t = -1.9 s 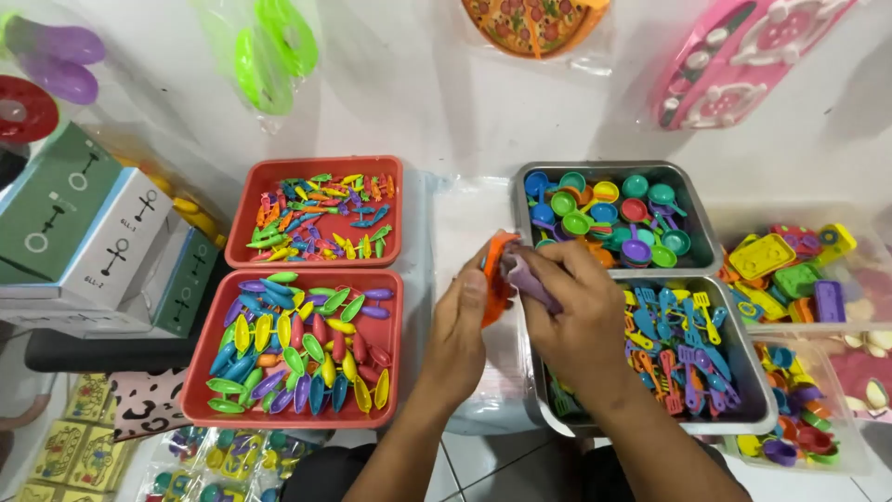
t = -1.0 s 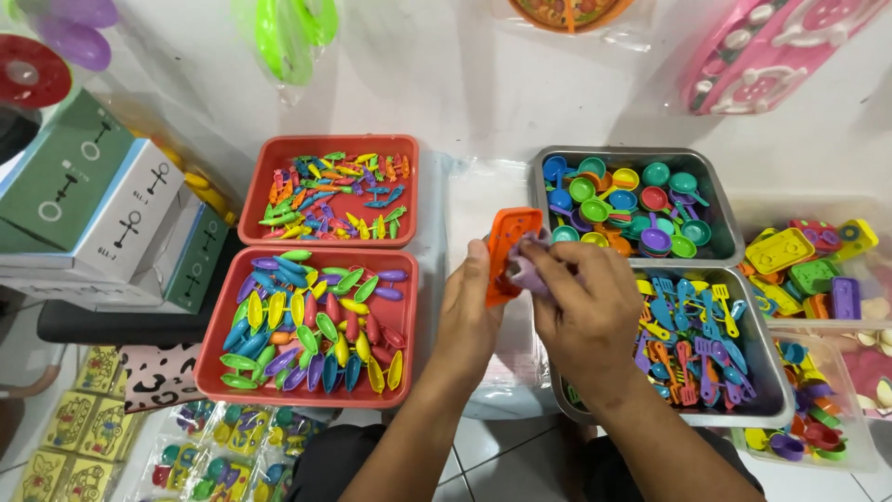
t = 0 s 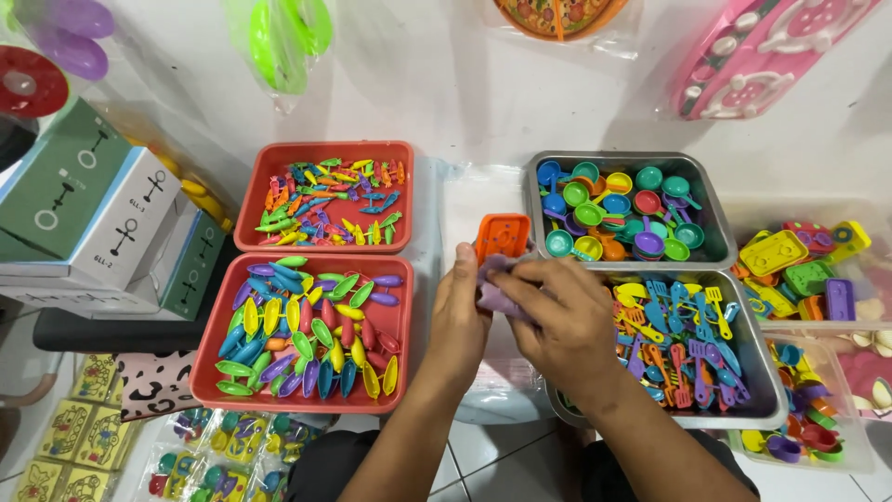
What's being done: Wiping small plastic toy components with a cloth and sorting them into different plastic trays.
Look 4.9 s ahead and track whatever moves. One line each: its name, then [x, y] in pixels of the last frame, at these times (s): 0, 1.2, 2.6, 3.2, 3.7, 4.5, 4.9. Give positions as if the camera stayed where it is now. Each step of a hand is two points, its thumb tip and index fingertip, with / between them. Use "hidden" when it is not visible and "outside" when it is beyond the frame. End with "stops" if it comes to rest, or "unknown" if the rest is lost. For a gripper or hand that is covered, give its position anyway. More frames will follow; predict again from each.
orange toy stove: [500, 247] [485, 241] [482, 248] [492, 253] [506, 257] [512, 259] [504, 239]
purple and grey cloth: [499, 284] [489, 304] [546, 268] [513, 282] [522, 281] [532, 262] [501, 275]
left hand: [456, 254]/[506, 259] [443, 249]/[476, 224] [432, 247]/[487, 216] [448, 271]/[494, 251] [472, 248]/[532, 254] [487, 261]/[517, 230] [460, 260]/[503, 242]
right hand: [502, 283]/[493, 282] [485, 307]/[476, 307] [552, 262]/[548, 254] [513, 281]/[502, 270] [520, 266]/[509, 252] [533, 265]/[520, 252] [505, 295]/[497, 285]

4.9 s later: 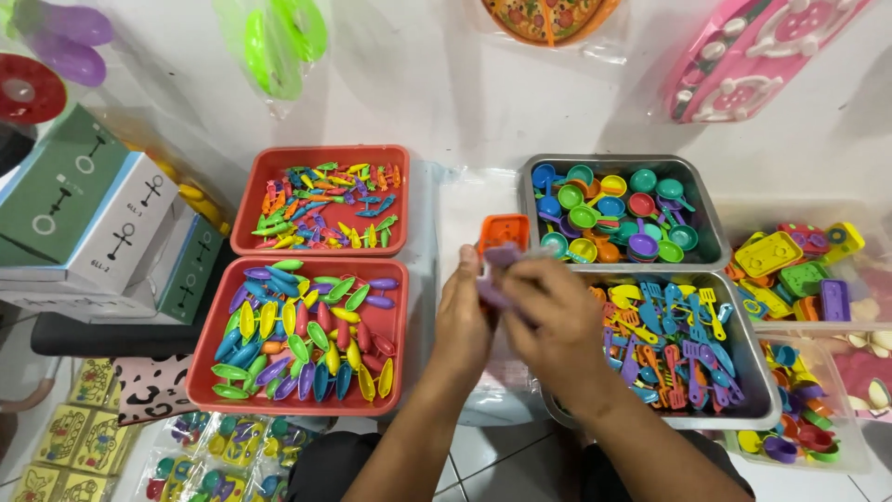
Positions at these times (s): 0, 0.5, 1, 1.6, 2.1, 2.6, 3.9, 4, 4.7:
orange toy stove: [503, 243] [497, 262] [506, 272] [502, 267] [522, 251] [487, 245] [494, 245] [484, 251] [505, 248]
purple and grey cloth: [500, 278] [525, 285] [528, 260] [526, 261] [535, 305] [498, 274] [504, 298] [527, 301] [503, 270]
left hand: [460, 264]/[503, 246] [461, 255]/[510, 250] [470, 267]/[515, 260] [460, 260]/[512, 284] [505, 263]/[522, 223] [454, 255]/[489, 243] [444, 260]/[483, 232] [445, 249]/[483, 223] [461, 261]/[506, 251]
right hand: [504, 298]/[496, 288] [526, 274]/[523, 262] [535, 266]/[523, 259] [522, 277]/[511, 264] [535, 279]/[523, 261] [499, 290]/[482, 283] [511, 302]/[495, 284] [556, 285]/[546, 260] [505, 288]/[497, 286]

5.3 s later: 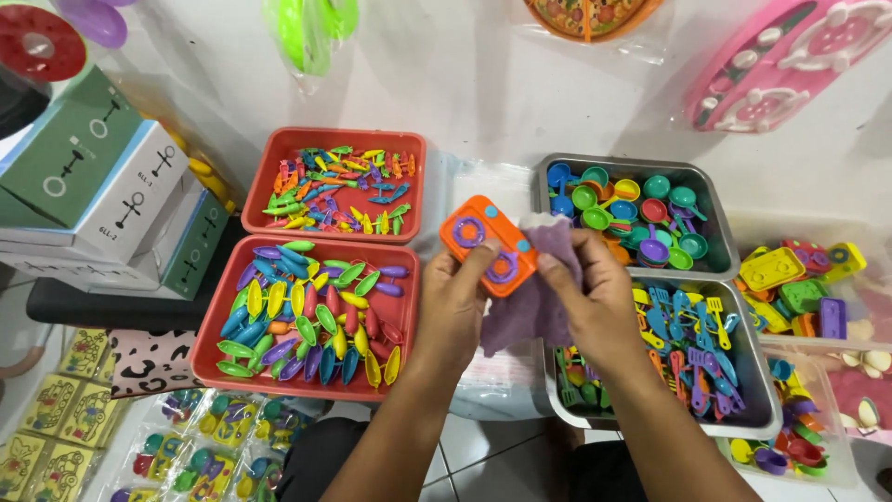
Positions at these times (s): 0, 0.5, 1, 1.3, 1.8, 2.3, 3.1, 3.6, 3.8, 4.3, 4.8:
orange toy stove: [489, 245] [507, 271] [501, 261] [498, 256] [492, 246] [484, 259] [448, 237] [445, 243] [445, 265] [464, 265] [442, 249]
purple and grey cloth: [535, 289] [568, 226] [486, 264] [492, 264] [513, 277] [509, 270] [479, 273] [487, 277] [490, 273] [502, 260] [518, 271]
left hand: [491, 253]/[490, 235] [484, 239]/[502, 206] [443, 234]/[469, 233] [453, 235]/[494, 241] [472, 239]/[513, 217] [458, 239]/[492, 198] [402, 229]/[455, 187] [393, 233]/[451, 189] [386, 233]/[450, 189] [424, 232]/[479, 190] [464, 252]/[519, 272]
right hand: [540, 261]/[538, 244] [562, 257]/[563, 229] [468, 323]/[459, 263] [473, 321]/[481, 250] [494, 308]/[511, 243] [482, 298]/[501, 272] [466, 317]/[468, 310] [477, 315]/[478, 296] [474, 302]/[476, 286] [486, 303]/[485, 261] [502, 317]/[490, 259]

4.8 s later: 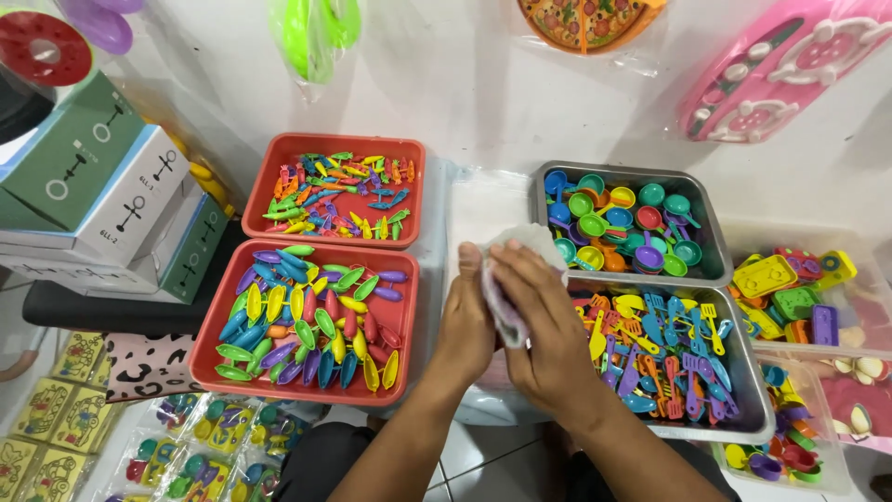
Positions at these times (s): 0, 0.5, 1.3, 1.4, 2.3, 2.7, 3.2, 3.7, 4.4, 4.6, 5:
orange toy stove: [443, 254] [424, 239] [419, 243] hidden hidden hidden [431, 248] [485, 223] [484, 236] stops
purple and grey cloth: [517, 276] [455, 295] [448, 298] [508, 266] [533, 282] [536, 267] [540, 279] [673, 253] [552, 280] [536, 284] [521, 290]
left hand: [463, 257]/[517, 278] [375, 235]/[435, 211] [376, 239]/[441, 192] [444, 244]/[484, 209] [500, 263]/[533, 230] [440, 246]/[471, 220] [439, 217]/[415, 181] [507, 233]/[488, 185] [523, 251]/[534, 243] [503, 250]/[512, 245] [508, 255]/[514, 254]
right hand: [500, 322]/[489, 264] [468, 358]/[434, 304] [443, 354]/[430, 285] [495, 317]/[480, 317] [527, 316]/[509, 279] [529, 296]/[522, 229] [591, 247]/[568, 257] [733, 219]/[689, 218] [552, 293]/[557, 261] [550, 294]/[564, 285] [550, 309]/[530, 287]

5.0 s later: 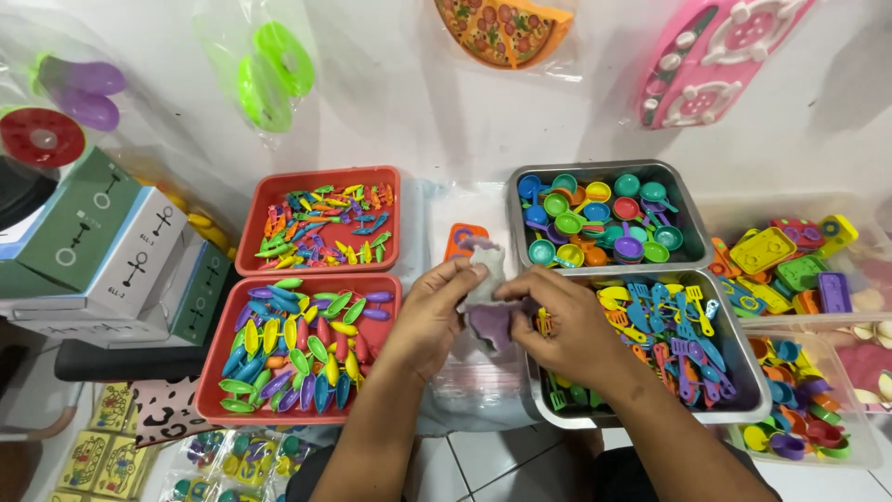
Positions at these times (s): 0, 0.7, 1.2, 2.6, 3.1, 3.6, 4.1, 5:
purple and grey cloth: [489, 300] [527, 303] [488, 293] hidden hidden hidden [474, 266] [505, 272]
small yellow toy pot: hidden hidden hidden hidden hidden hidden [690, 297] [530, 271]
left hand: [477, 268]/[484, 266] [529, 324]/[522, 272] [468, 266]/[470, 254] unknown
right hand: [515, 316]/[493, 296] [525, 292]/[532, 279] [523, 313]/[530, 296] [786, 386]/[794, 375] [761, 362]/[762, 357] [745, 366]/[745, 367] [686, 323]/[711, 282] [521, 292]/[535, 255]

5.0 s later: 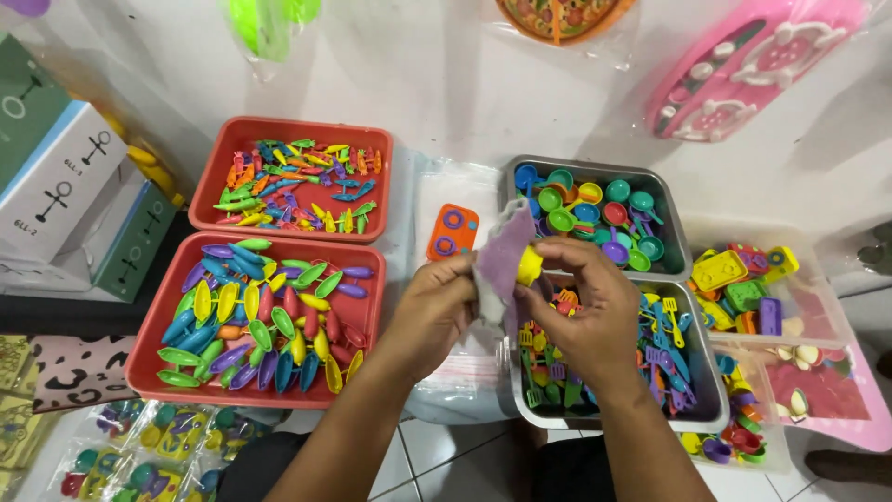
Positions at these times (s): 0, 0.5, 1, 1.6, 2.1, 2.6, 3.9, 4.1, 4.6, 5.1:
purple and grey cloth: [502, 264] [499, 286] [510, 287] [502, 288] [507, 283] [519, 263] [498, 285] [493, 271] [478, 271] [492, 271]
small yellow toy pot: [530, 266] [513, 293] [527, 275] [520, 282] [527, 280] [536, 281] [528, 296] [518, 274] [506, 278] [516, 288]
left hand: [482, 295]/[506, 269] [482, 276]/[503, 298] [489, 293]/[511, 284] [493, 284]/[519, 281] [498, 286]/[507, 273] [491, 280]/[519, 276] [496, 293]/[491, 287] [491, 288]/[484, 286] [481, 279]/[480, 273] [485, 282]/[495, 266]
right hand: [516, 287]/[539, 250] [507, 308]/[508, 272] [508, 295]/[526, 256] [507, 315]/[522, 248] [505, 306]/[532, 250] [512, 291]/[550, 290] [528, 268]/[527, 277] [503, 283]/[513, 262] [498, 297]/[508, 252] [522, 280]/[501, 296]

